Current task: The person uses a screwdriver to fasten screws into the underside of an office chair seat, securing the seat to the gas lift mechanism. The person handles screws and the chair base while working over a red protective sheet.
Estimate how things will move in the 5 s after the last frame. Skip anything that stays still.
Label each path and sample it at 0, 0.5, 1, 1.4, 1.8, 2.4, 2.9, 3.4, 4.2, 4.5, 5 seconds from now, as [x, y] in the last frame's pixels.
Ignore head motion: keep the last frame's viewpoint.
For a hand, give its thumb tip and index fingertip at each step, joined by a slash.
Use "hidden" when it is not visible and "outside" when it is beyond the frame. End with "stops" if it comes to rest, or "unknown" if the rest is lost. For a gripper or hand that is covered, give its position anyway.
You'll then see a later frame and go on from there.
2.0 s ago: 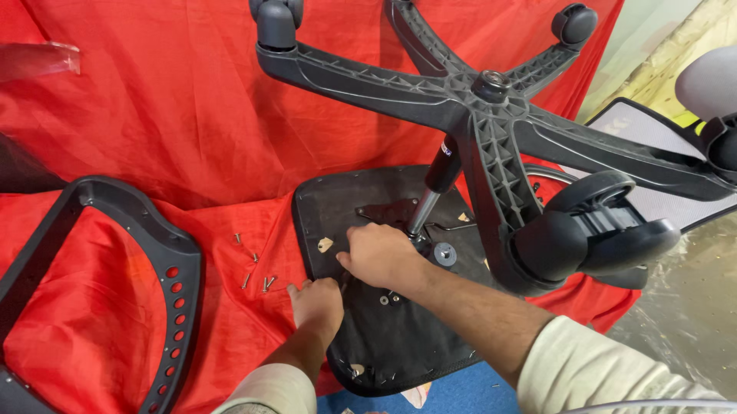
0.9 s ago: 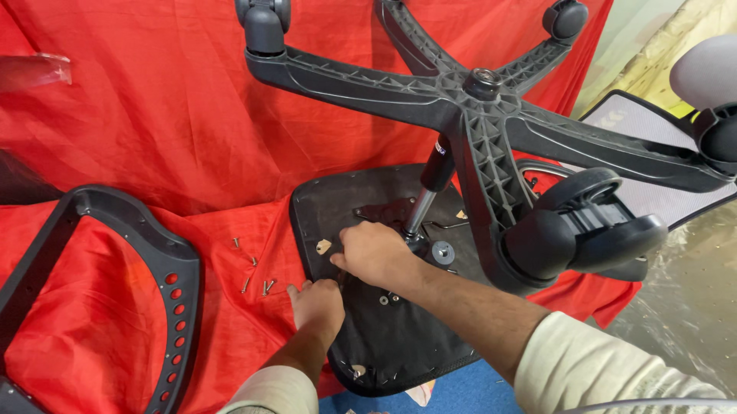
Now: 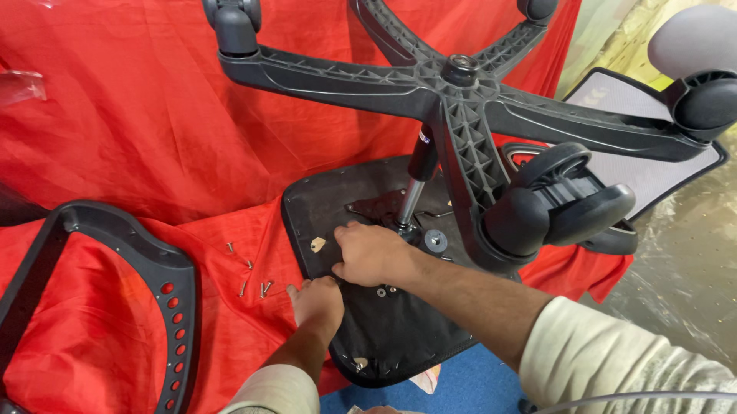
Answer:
black-handled screwdriver: [339, 268] [337, 263] [335, 259] [335, 258] [334, 277] [336, 275] [339, 266] [331, 262] [332, 263] [332, 281] [333, 279]
right hand: [339, 270]/[348, 245] [334, 268]/[349, 252] [333, 268]/[336, 248] [334, 265]/[333, 236] [326, 260]/[343, 245] [328, 259]/[343, 248] [344, 263]/[343, 244] [328, 264]/[323, 240] [330, 271]/[334, 253] [328, 266]/[342, 250] [321, 265]/[336, 256]

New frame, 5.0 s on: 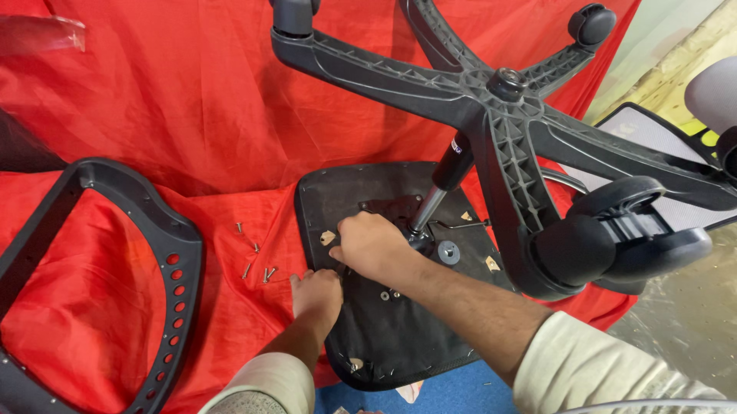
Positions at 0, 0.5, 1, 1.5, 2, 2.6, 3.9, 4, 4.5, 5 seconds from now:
black-handled screwdriver: [344, 270] [344, 255] [345, 264] [344, 269] [344, 271] [342, 273] [349, 251] [350, 250] [357, 242] [353, 253]
left hand: [332, 288]/[331, 290] [331, 283]/[331, 288] [333, 286]/[331, 291] [339, 288]/[335, 289] [342, 281]/[338, 291] [343, 288]/[338, 290] [336, 301]/[348, 290] [334, 297]/[348, 286] stops
right hand: [335, 254]/[350, 247] [343, 260]/[348, 242] [345, 253]/[337, 226] [340, 252]/[354, 245] [339, 259]/[354, 244] [332, 259]/[334, 240] [357, 254]/[344, 234] [359, 253]/[347, 233] [365, 247]/[357, 226] [352, 249]/[369, 239]

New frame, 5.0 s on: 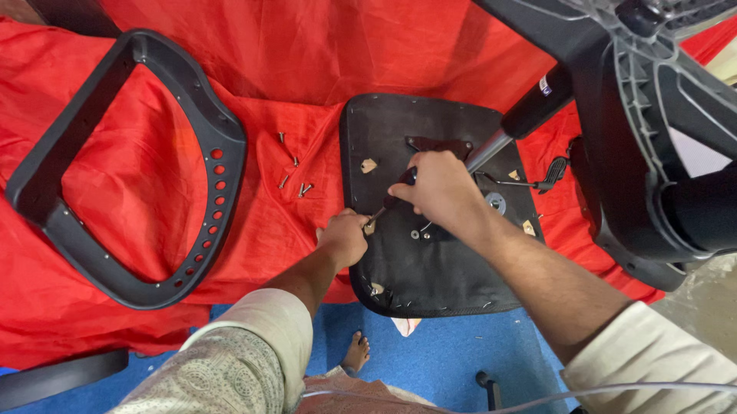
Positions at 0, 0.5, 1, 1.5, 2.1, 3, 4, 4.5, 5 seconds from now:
silver screw: [370, 223] [368, 221] [369, 227] hidden hidden hidden [385, 218] hidden hidden
left hand: [357, 239]/[373, 223] [361, 236]/[370, 229] [369, 226]/[361, 226] [362, 223]/[361, 227] [368, 224]/[364, 226] [387, 223]/[380, 218] [385, 222]/[384, 221] [401, 223]/[405, 207] [403, 217]/[401, 202]
right hand: [394, 191]/[413, 185] [388, 190]/[394, 173] [384, 195]/[390, 166] [390, 199]/[406, 186] [384, 181]/[410, 186] [382, 203]/[398, 191] [397, 197]/[418, 195] [403, 199]/[408, 173] [391, 195]/[414, 173]

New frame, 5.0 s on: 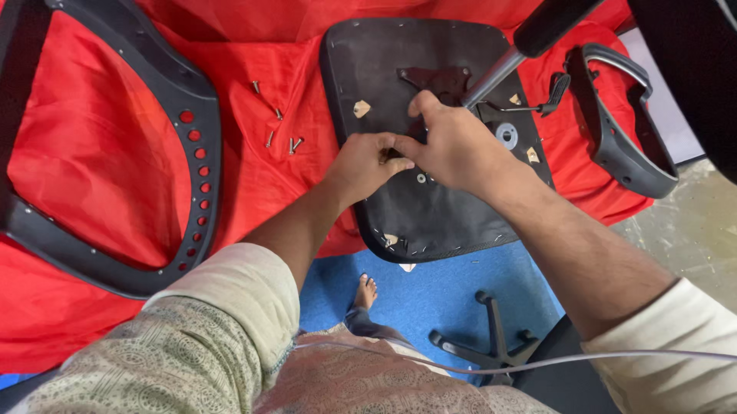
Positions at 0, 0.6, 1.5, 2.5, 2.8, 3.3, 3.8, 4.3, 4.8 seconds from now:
black-handled screwdriver: [409, 135] [404, 147] [401, 148] [389, 159] [391, 152] [388, 147] [397, 149] [393, 157] [385, 165]
left hand: [409, 166]/[404, 149] [397, 167]/[390, 149] [355, 189]/[367, 175] [362, 186]/[365, 186] [356, 190]/[365, 184] [363, 195]/[362, 190] [378, 180]/[371, 175] [373, 182]/[369, 181] [374, 186]/[370, 186]
right hand: [397, 143]/[421, 115] [408, 146]/[418, 133] [420, 154]/[398, 134] [415, 162]/[382, 143] [390, 169]/[394, 142] [380, 154]/[388, 127] [392, 153]/[391, 114] [381, 168]/[389, 116] [380, 150]/[410, 146]

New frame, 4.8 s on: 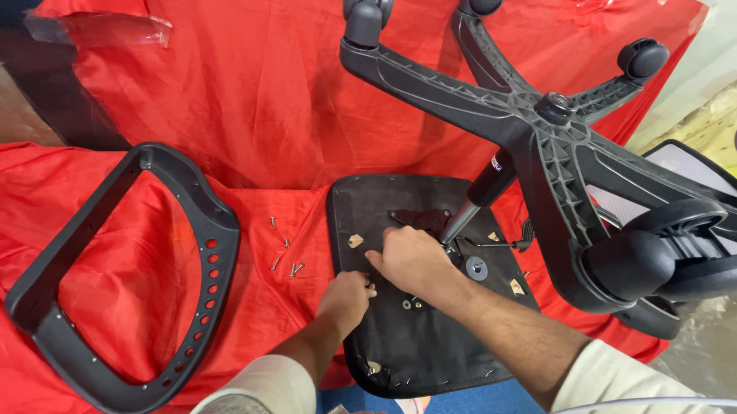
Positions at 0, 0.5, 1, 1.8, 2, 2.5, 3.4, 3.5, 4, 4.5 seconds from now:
black-handled screwdriver: [375, 269] [377, 258] [376, 264] [380, 253] [382, 256] [384, 254] [381, 251] [381, 252] [387, 248] [389, 244]
left hand: [372, 289]/[369, 290] [371, 289]/[370, 286] [388, 279]/[376, 262] [389, 275]/[378, 270] [388, 278]/[381, 269] [386, 277]/[380, 267] [386, 275]/[384, 271] [388, 275]/[385, 271] [393, 270]/[381, 258] [387, 268]/[382, 262]
right hand: [371, 257]/[395, 253] [373, 268]/[383, 253] [371, 267]/[381, 237] [380, 266]/[379, 239] [378, 266]/[387, 247] [382, 267]/[382, 243] [372, 261]/[379, 249] [373, 262]/[369, 233] [377, 252]/[382, 232] [387, 253]/[386, 231]

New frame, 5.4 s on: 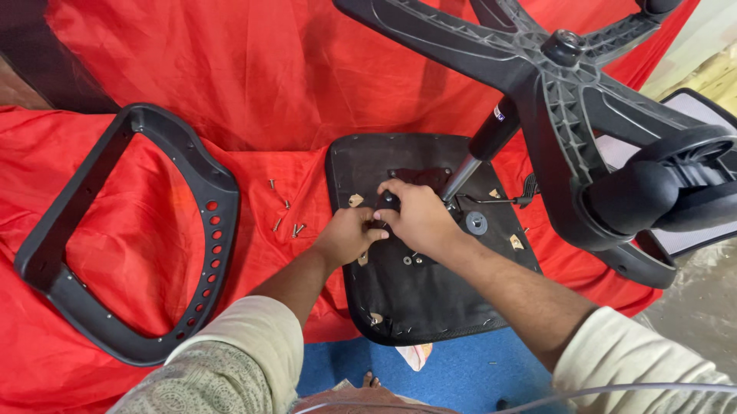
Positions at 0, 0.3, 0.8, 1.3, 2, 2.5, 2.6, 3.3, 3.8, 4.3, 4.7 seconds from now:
black-handled screwdriver: [386, 208] [386, 208] [380, 209] [379, 208] [383, 207] [427, 197] [438, 200] [435, 203] [428, 211] [425, 212] [420, 212]
silver screw: [295, 230] [295, 230] [295, 230] [295, 230] [295, 230] [295, 230] [295, 230] hidden hidden [274, 179] [275, 171]
left hand: [387, 231]/[382, 224] [387, 231]/[385, 227] [381, 230]/[381, 227] [380, 233]/[380, 228] [387, 230]/[387, 222] [315, 248]/[317, 244] [303, 244]/[306, 244] [322, 227]/[314, 222] [316, 216]/[317, 214] [300, 215]/[298, 209] [297, 205]/[292, 209]
right hand: [379, 215]/[381, 192] [379, 218]/[364, 196] [376, 219]/[361, 193] [373, 214]/[372, 195] [375, 213]/[379, 193] [431, 163]/[439, 163] [443, 163]/[447, 168] [435, 189]/[449, 184] [430, 200]/[442, 195] [426, 199]/[439, 191] [416, 202]/[427, 190]

